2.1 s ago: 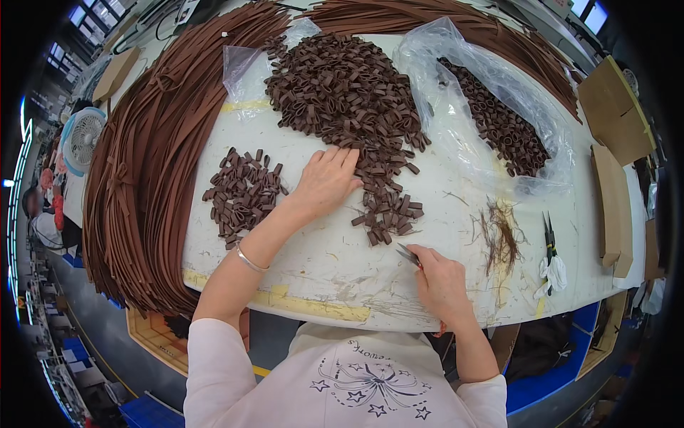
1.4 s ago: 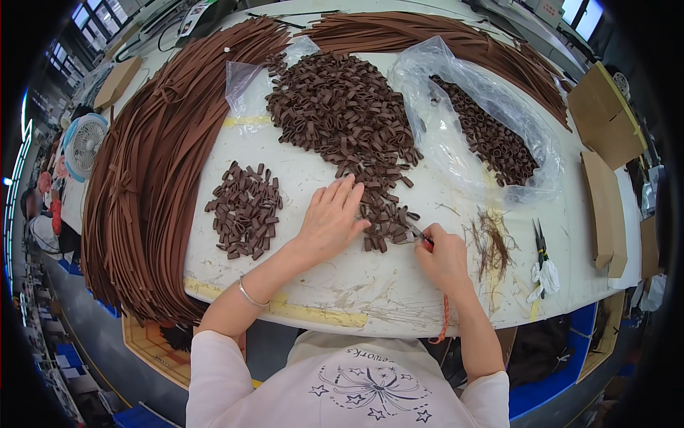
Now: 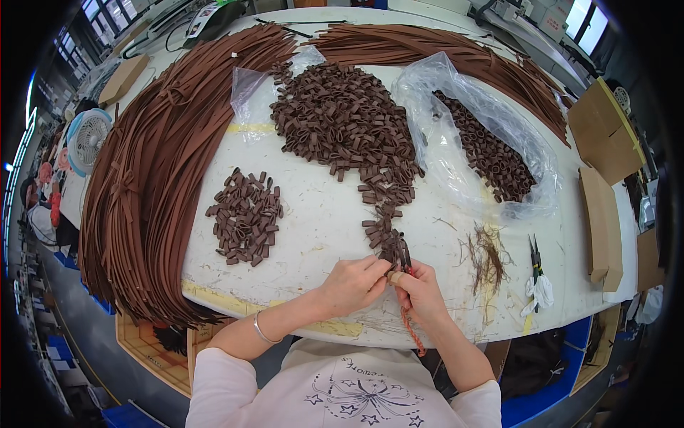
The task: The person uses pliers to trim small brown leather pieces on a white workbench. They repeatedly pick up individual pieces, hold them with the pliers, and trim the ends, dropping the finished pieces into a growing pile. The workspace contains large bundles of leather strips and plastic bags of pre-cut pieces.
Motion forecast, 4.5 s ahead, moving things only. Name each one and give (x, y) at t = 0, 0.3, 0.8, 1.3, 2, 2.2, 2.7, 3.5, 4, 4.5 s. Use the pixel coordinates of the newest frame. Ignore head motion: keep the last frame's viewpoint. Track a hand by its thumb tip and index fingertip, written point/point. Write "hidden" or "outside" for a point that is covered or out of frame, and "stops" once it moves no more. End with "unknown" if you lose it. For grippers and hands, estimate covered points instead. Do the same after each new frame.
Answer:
thread snips with orange cord: (405, 258) (401, 254) (412, 253) (398, 289) (398, 290) (397, 289) (391, 286) (404, 296) (397, 286) (380, 274)
small brown leather loop: (387, 272) (385, 261) (374, 275) (373, 281) (373, 281) (373, 281) (373, 282) (372, 285) (357, 277) hidden
right hand: (392, 274)/(393, 276) (390, 262)/(388, 273) (402, 255)/(410, 251) (395, 297)/(402, 286) (393, 297)/(401, 287) (393, 297)/(402, 285) (392, 295)/(397, 282) (394, 295)/(391, 298) (397, 293)/(400, 291) (383, 285)/(396, 276)

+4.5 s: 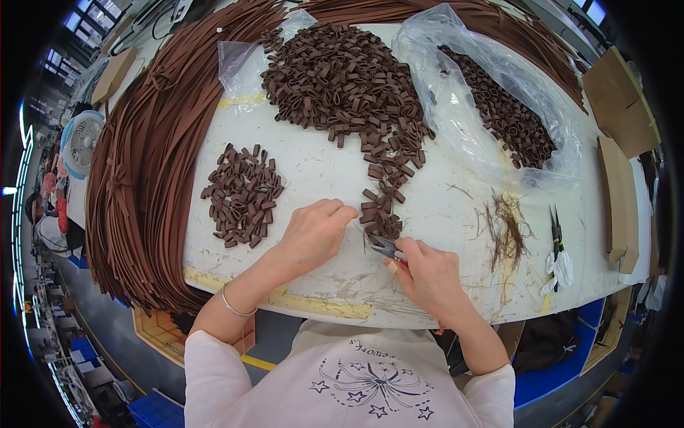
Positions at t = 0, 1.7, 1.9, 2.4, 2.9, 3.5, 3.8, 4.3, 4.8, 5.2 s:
thread snips with orange cord: (389, 249) (391, 264) (390, 264) (392, 261) (394, 273) (391, 270) (413, 263) (405, 264) (382, 266) (376, 266)
small brown leather loop: hidden hidden hidden hidden hidden hidden hidden (368, 233) (355, 263) (355, 263)
left hand: (343, 220)/(348, 215) (355, 255)/(371, 247) (355, 256)/(371, 248) (357, 257)/(371, 243) (352, 265)/(360, 225) (347, 263)/(354, 231) (314, 230)/(315, 223) (361, 240)/(362, 231) (350, 261)/(362, 252) (350, 262)/(363, 253)
right hand: (392, 262)/(406, 252) (388, 274)/(398, 266) (386, 274)/(396, 265) (388, 271)/(396, 264) (381, 274)/(382, 273) (386, 274)/(388, 272) (407, 275)/(416, 265) (397, 275)/(409, 264) (378, 278)/(390, 266) (376, 275)/(385, 266)

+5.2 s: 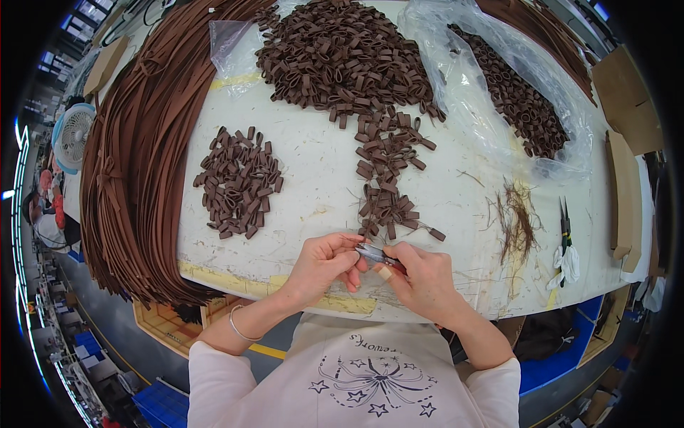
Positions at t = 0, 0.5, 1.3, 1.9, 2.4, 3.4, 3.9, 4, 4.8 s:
thread snips with orange cord: (382, 257) (387, 258) (387, 254) (385, 260) (388, 256) (387, 262) (388, 263) (399, 257) (416, 262)
small brown leather loop: (359, 254) (358, 252) (361, 252) (360, 251) (358, 246) (361, 259) (368, 262) (368, 256) (383, 265)
left hand: (354, 253)/(367, 242) (353, 252)/(366, 242) (355, 254)/(369, 238) (349, 252)/(358, 216) (349, 249)/(351, 207) (356, 258)/(359, 217) (363, 261)/(365, 220) (364, 257)/(366, 218) (376, 258)/(397, 239)
right hand: (382, 267)/(392, 257) (385, 270)/(398, 259) (385, 265)/(395, 256) (381, 266)/(384, 265) (386, 263)/(392, 262) (386, 274)/(396, 263) (394, 274)/(404, 265) (400, 269)/(411, 260) (400, 276)/(400, 251)

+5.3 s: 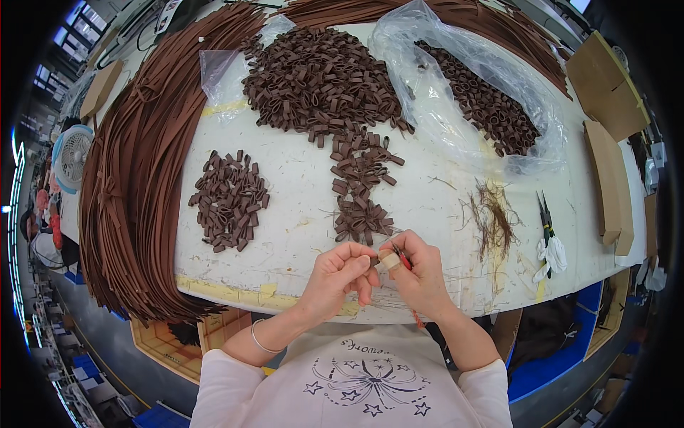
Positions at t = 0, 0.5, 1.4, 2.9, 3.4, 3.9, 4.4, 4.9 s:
thread snips with orange cord: (402, 258) (402, 265) (413, 257) (378, 273) (377, 274) (372, 273) (389, 288) (389, 283)
small brown leather loop: (374, 260) (367, 259) hidden (278, 207) stops
small brown leather loop: hidden hidden hidden (352, 266) (353, 269) (352, 271) (357, 281) (365, 275)
left hand: (363, 257)/(375, 257) (355, 253)/(370, 253) (269, 216)/(263, 217) (347, 269)/(357, 256) (349, 272)/(360, 260) (349, 274)/(360, 260) (352, 279)/(367, 269) (359, 278)/(373, 261)
right hand: (384, 253)/(388, 254) (397, 276)/(404, 265) (404, 266)/(417, 255) (378, 283)/(389, 275) (376, 285)/(388, 277) (375, 283)/(386, 275) (388, 300)/(398, 289) (388, 295)/(398, 284)

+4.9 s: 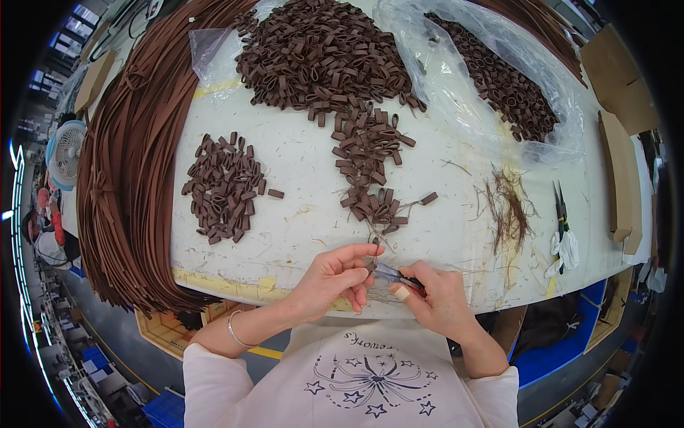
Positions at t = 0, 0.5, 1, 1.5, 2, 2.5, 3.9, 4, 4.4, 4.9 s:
thread snips with orange cord: (397, 276) (387, 271) (389, 271) (383, 276) (406, 264) (368, 262) (463, 223) (440, 213) (393, 232) (391, 231)
small brown leather loop: (371, 267) (368, 265) (361, 262) (360, 265) (333, 246) (343, 259) hidden hidden hidden hidden
small brown leather loop: (429, 198) (429, 198) (429, 198) (429, 198) (429, 198) (429, 198) (437, 194) (427, 194) (374, 234) (374, 252)
left hand: (365, 271)/(380, 251) (365, 273)/(379, 249) (353, 264)/(360, 230) (349, 265)/(353, 228) (321, 246)/(332, 222) (337, 256)/(334, 235) (433, 196)/(427, 188) (424, 195)/(417, 192) (371, 240)/(370, 228) (368, 254)/(375, 249)
right hand: (395, 289)/(407, 277) (389, 282)/(400, 269) (391, 280)/(394, 278) (381, 279)/(381, 280) (400, 275)/(408, 265) (370, 277)/(383, 264) (444, 235)/(446, 212) (423, 225)/(421, 202) (380, 244)/(384, 245) (386, 240)/(392, 231)

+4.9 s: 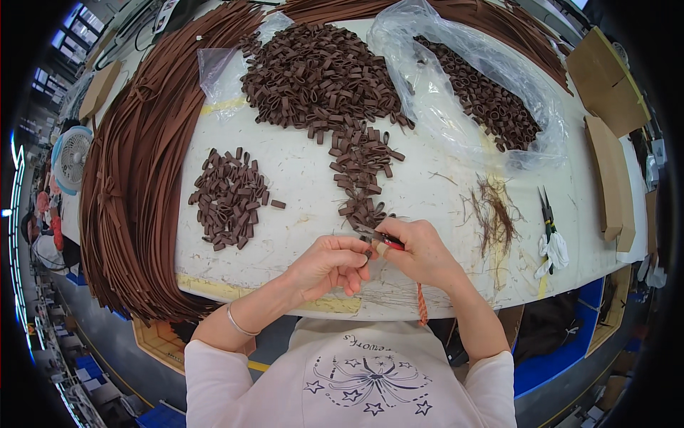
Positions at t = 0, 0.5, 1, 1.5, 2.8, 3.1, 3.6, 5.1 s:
thread snips with orange cord: (384, 238) (390, 278) (379, 276) (389, 271) (422, 246) (399, 245) (399, 250) (362, 265)
small brown leather loop: (368, 255) (364, 271) (362, 273) (357, 263) hidden hidden hidden hidden
small brown leather loop: hidden hidden hidden hidden hidden (350, 203) (340, 245) (339, 266)
left hand: (362, 258)/(369, 254) (362, 275)/(371, 266) (361, 278)/(371, 268) (355, 270)/(359, 242) (264, 211)/(258, 208) (342, 213)/(343, 207) (338, 244)/(334, 235) (338, 270)/(333, 247)
right hand: (379, 245)/(384, 237) (391, 290)/(395, 271) (382, 287)/(386, 270) (390, 278)/(390, 270) (415, 256)/(426, 247) (394, 256)/(405, 244) (393, 260)/(406, 249) (365, 276)/(373, 264)

